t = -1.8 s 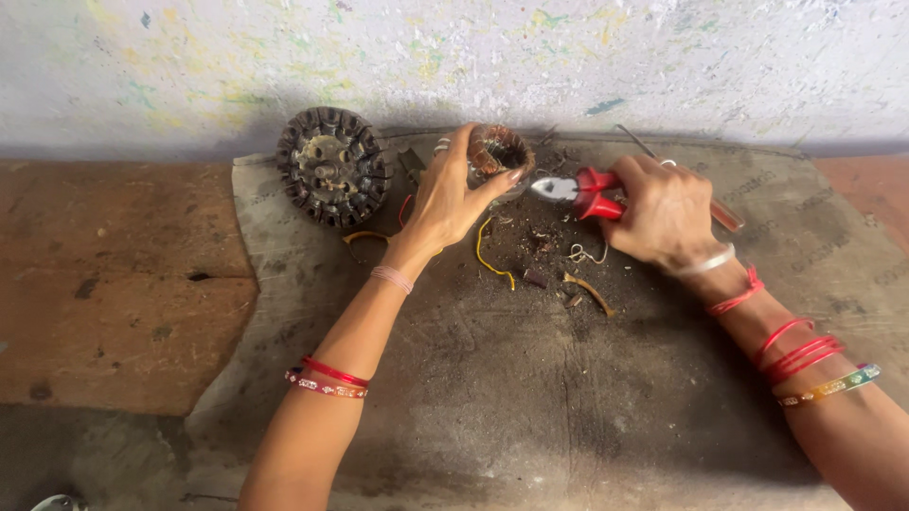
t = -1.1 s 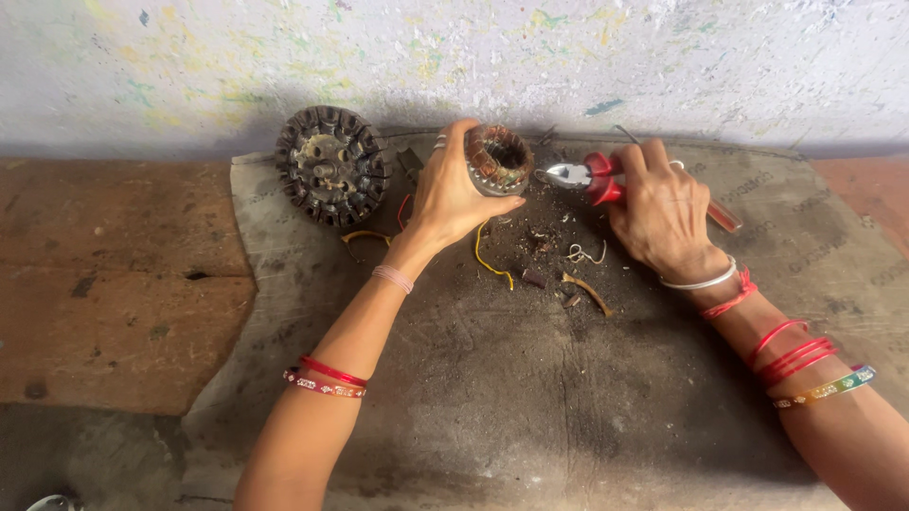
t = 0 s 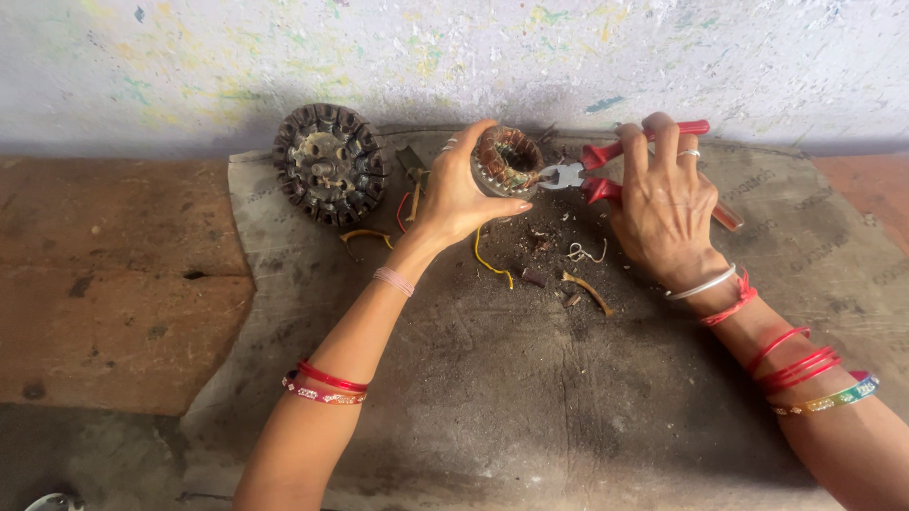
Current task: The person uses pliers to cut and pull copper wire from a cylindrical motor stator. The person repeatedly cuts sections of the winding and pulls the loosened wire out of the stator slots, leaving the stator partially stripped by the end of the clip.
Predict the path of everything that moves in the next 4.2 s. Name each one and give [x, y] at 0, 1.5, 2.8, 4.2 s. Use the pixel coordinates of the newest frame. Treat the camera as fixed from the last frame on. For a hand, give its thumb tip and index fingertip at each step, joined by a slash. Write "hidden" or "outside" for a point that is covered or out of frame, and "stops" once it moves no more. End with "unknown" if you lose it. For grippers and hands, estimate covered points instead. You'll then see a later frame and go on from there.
red-handled pliers: [614, 172] [612, 179] [615, 182] [619, 194]
left hand: [525, 207]/[496, 124] [532, 203]/[500, 117] [535, 205]/[508, 116] [536, 212]/[517, 119]
right hand: [605, 192]/[625, 132] [632, 178]/[621, 148] [609, 192]/[626, 163] [607, 196]/[629, 181]

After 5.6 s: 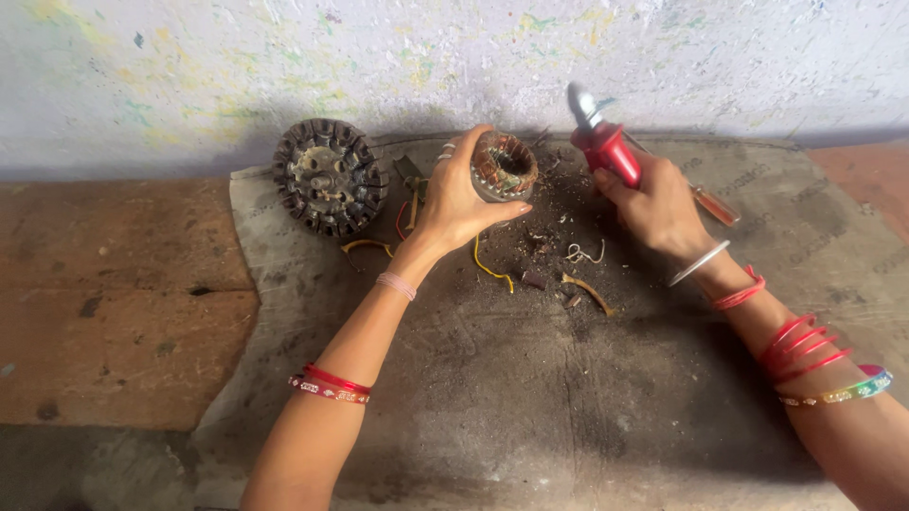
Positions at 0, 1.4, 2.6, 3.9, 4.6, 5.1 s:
small cylindrical stator with copper windings: [503, 166] [490, 167] [497, 175] [516, 183] [503, 172] [494, 169]
red-handled pliers: [611, 150] [593, 173] [597, 198] [611, 183] [593, 189] [597, 180]
left hand: [524, 209]/[488, 125] [513, 206]/[477, 126] [509, 220]/[488, 131] [536, 193]/[503, 133] [521, 177]/[514, 163] [502, 159]/[500, 169]
right hand: [605, 181]/[610, 177] [625, 171]/[619, 133] [603, 217]/[616, 177] [607, 197]/[620, 184] [615, 204]/[613, 173] [616, 208]/[613, 157]

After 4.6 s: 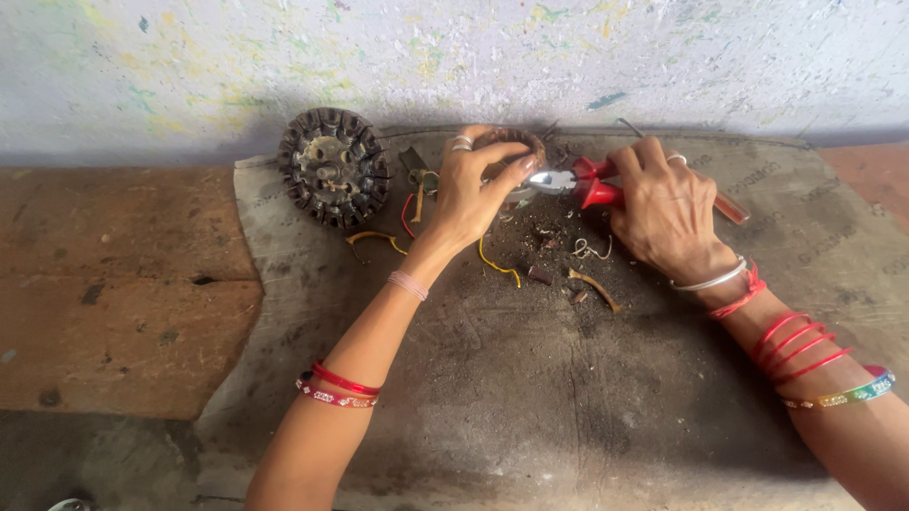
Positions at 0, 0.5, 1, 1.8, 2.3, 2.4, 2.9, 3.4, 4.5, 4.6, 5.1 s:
small cylindrical stator with copper windings: [510, 165] [501, 161] [509, 166] [510, 178] [514, 180] [514, 179] [513, 185] [516, 176] stops
red-handled pliers: [601, 183] [605, 174] [613, 169] [612, 171] [612, 177] [612, 177] [613, 168] [604, 174] [602, 179] stops
left hand: [528, 170]/[521, 156] [509, 151]/[506, 161] [522, 164]/[514, 169] [537, 203]/[515, 200] [538, 214]/[512, 204] [540, 208]/[516, 203] [522, 249]/[505, 130] [534, 222]/[497, 135] [531, 222]/[503, 140] stops
right hand: [623, 199]/[622, 167] [624, 203]/[622, 151] [623, 193]/[630, 150] [631, 200]/[625, 151] [630, 200]/[627, 155] [628, 200]/[626, 155] [636, 192]/[626, 145] [624, 202]/[610, 131] [617, 174]/[601, 130] [616, 175]/[599, 134] [618, 174]/[605, 140]

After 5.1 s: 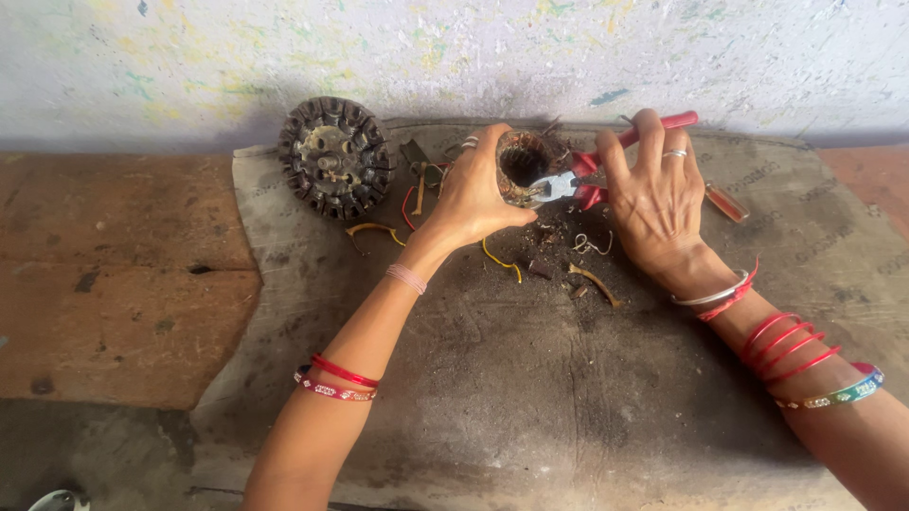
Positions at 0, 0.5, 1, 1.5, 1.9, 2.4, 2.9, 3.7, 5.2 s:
red-handled pliers: [602, 176] [607, 183] [602, 193] [607, 193] [643, 158] [632, 175] [628, 177] [625, 164] [632, 152]
left hand: [533, 214]/[508, 126] [530, 214]/[507, 133] [535, 221]/[520, 129] [537, 220]/[522, 124] [539, 201]/[517, 121] [506, 206]/[507, 178] [503, 168]/[505, 150] [523, 210]/[499, 125] [539, 207]/[506, 139]
right hand: [620, 167]/[608, 133] [598, 167]/[619, 159] [591, 182]/[615, 171] [606, 202]/[603, 183] [627, 169]/[642, 143] [627, 191]/[633, 154] [623, 196]/[624, 155] [646, 183]/[644, 163] [625, 177]/[636, 111]

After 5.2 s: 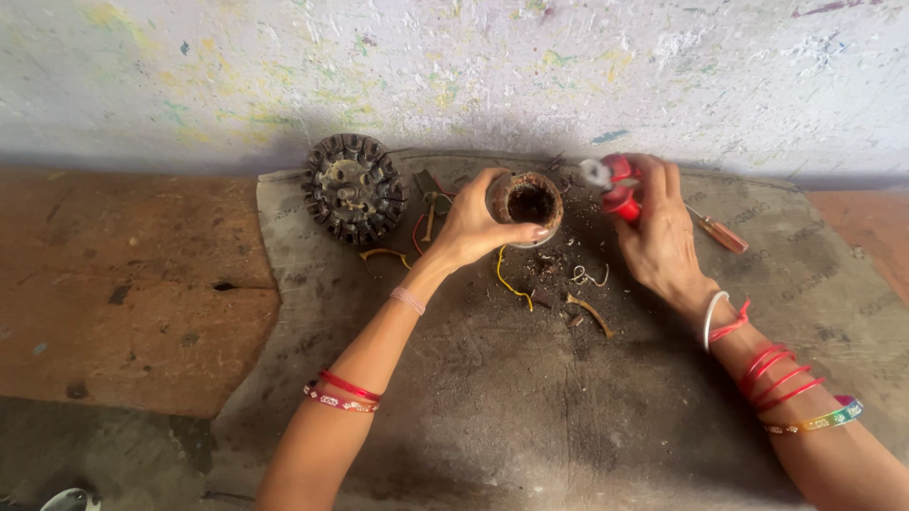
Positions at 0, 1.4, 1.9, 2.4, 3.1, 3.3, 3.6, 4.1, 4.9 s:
small cylindrical stator with copper windings: [527, 209] [521, 211] [517, 206] [520, 206] [517, 208] [518, 208] [519, 208] [508, 208] [515, 220]
red-handled pliers: [628, 192] [618, 191] [617, 192] [616, 193] [614, 199] [610, 201] [608, 210] [594, 221] [595, 231]
left hand: [541, 238]/[512, 174] [536, 247]/[520, 165] [530, 247]/[520, 165] [531, 247]/[526, 166] [536, 241]/[509, 164] [539, 239]/[509, 166] [540, 241]/[509, 167] [511, 227]/[517, 175] [499, 235]/[532, 191]
right hand: [622, 213]/[632, 155] [628, 199]/[637, 141] [634, 204]/[636, 144] [624, 198]/[633, 147] [633, 202]/[630, 164] [631, 202]/[630, 169] [625, 215]/[630, 201] [608, 239]/[609, 207] [588, 240]/[595, 221]

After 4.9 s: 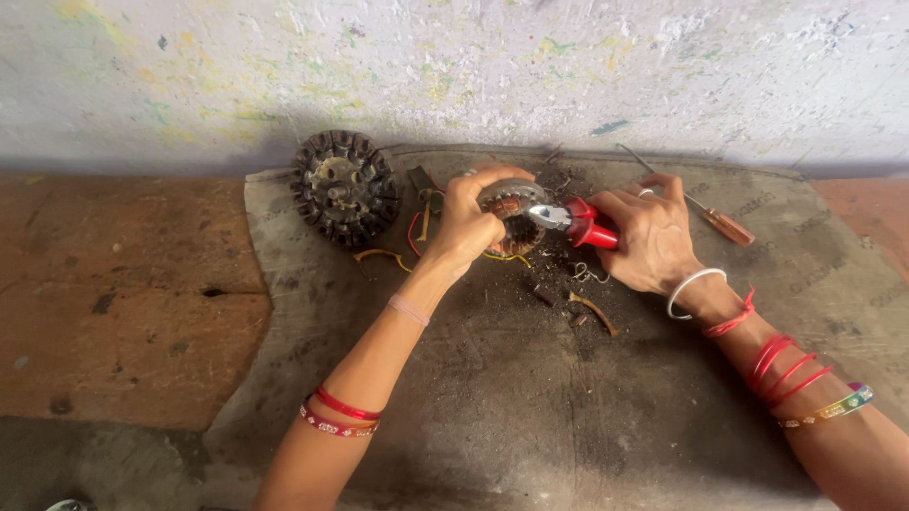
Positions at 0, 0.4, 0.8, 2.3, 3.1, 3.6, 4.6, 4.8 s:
red-handled pliers: [595, 227] [600, 226] [618, 199] [610, 208] [607, 229] [627, 188] [638, 197] [638, 197]
left hand: [495, 234]/[529, 188] [506, 229]/[533, 187] [532, 222]/[527, 170] [520, 220]/[527, 174] [499, 239]/[547, 203] [543, 217]/[534, 177] [516, 184]/[516, 181] [515, 177]/[516, 175]
right hand: [588, 237]/[595, 217] [594, 238]/[600, 211] [635, 216]/[630, 181] [612, 227]/[620, 200] [611, 238]/[596, 221] [645, 205]/[635, 160] [549, 246]/[566, 190] [552, 245]/[560, 173]

